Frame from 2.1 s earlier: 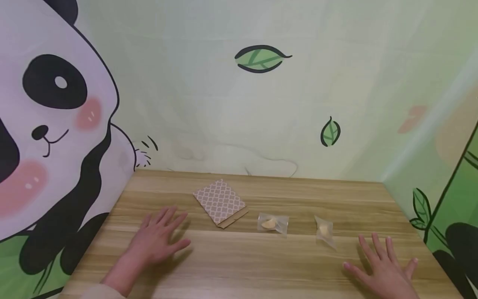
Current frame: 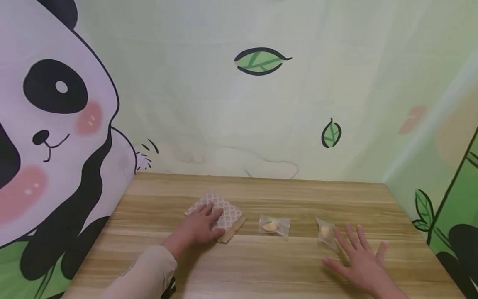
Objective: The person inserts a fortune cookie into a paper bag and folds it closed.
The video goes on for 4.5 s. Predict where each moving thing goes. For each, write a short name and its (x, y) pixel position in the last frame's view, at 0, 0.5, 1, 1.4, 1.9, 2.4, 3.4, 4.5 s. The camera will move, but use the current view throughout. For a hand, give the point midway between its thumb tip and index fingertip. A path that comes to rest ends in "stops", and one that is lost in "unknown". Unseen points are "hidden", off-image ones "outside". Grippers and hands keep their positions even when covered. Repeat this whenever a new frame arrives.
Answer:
patterned brown paper bag: (216, 217) (216, 238) (220, 246) stops
left hand: (222, 214) (224, 235) (226, 238) (230, 242) stops
right hand: (319, 236) (303, 231) (295, 233) (285, 234) (258, 236) (243, 242) (241, 242) (269, 219)

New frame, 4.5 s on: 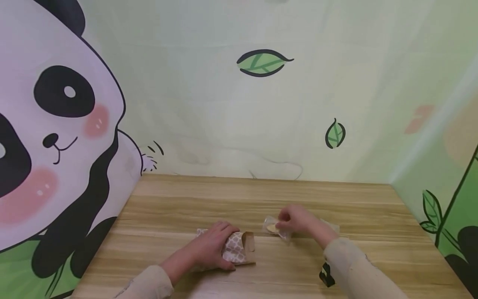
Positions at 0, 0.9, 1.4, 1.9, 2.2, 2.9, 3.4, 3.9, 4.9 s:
fortune cookie in clear wrapper: (275, 228) (256, 239) (249, 238) (246, 239) hidden hidden hidden hidden hidden
fortune cookie in clear wrapper: (332, 229) (332, 229) (332, 229) (332, 229) (332, 229) (332, 229) (332, 229) (328, 234) (314, 226)
right hand: (273, 220) (254, 232) (246, 235) (247, 232) (242, 231) (273, 219) (323, 221) (322, 226) (310, 223)

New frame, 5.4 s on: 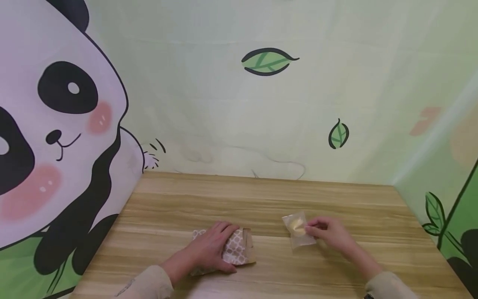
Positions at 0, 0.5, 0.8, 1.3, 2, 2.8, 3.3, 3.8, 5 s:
fortune cookie in clear wrapper: (298, 228) (263, 240) (262, 240) (260, 238) (251, 242) (243, 239) (244, 240) (241, 240) (239, 239)
right hand: (297, 223) (266, 231) (264, 231) (262, 229) (254, 234) (244, 234) (243, 234) (242, 235) (238, 231)

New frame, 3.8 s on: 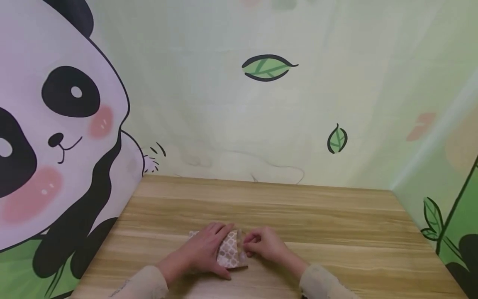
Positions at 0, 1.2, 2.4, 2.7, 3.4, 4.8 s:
patterned brown paper bag: (220, 251) (220, 250) (219, 249) (223, 245) (229, 244) (250, 230)
fortune cookie in clear wrapper: (240, 243) (238, 243) (236, 241) (235, 235) (239, 226) (251, 217)
left hand: (232, 242) (230, 240) (231, 238) (232, 234) (238, 224) (235, 207)
right hand: (241, 238) (237, 235) (237, 235) (245, 237) (252, 230) (268, 205)

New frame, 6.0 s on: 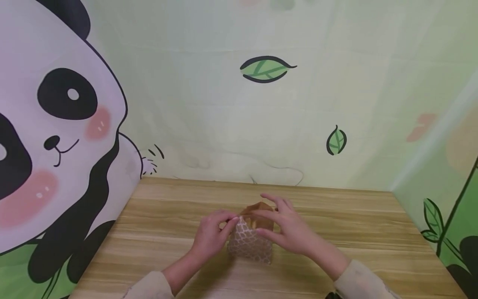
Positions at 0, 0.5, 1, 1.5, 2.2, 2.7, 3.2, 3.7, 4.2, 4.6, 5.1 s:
patterned brown paper bag: (251, 236) (251, 237) (250, 236) (254, 237) (257, 240) (258, 242) (261, 242) (261, 243) (262, 246) stops
left hand: (237, 215) (239, 215) (236, 214) (239, 214) (241, 214) (238, 212) (242, 213) (245, 209) (246, 216) stops
right hand: (251, 217) (246, 223) (262, 212) (266, 214) (269, 215) (273, 213) (274, 214) (273, 214) (272, 215) (274, 210) (254, 217)

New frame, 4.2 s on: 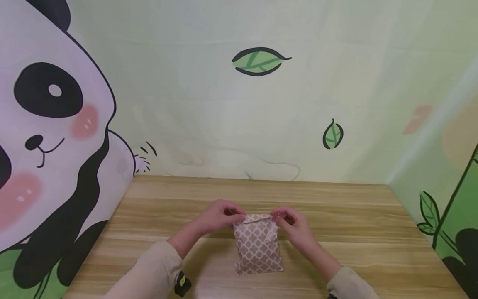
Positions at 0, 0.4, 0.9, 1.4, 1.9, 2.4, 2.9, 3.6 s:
patterned brown paper bag: (258, 243) (257, 245) (256, 247) (256, 248) (253, 250) (254, 252) (257, 255) (256, 258)
right hand: (268, 212) (270, 206) (250, 214) (248, 217) (255, 219) (264, 223) (252, 222) (266, 227)

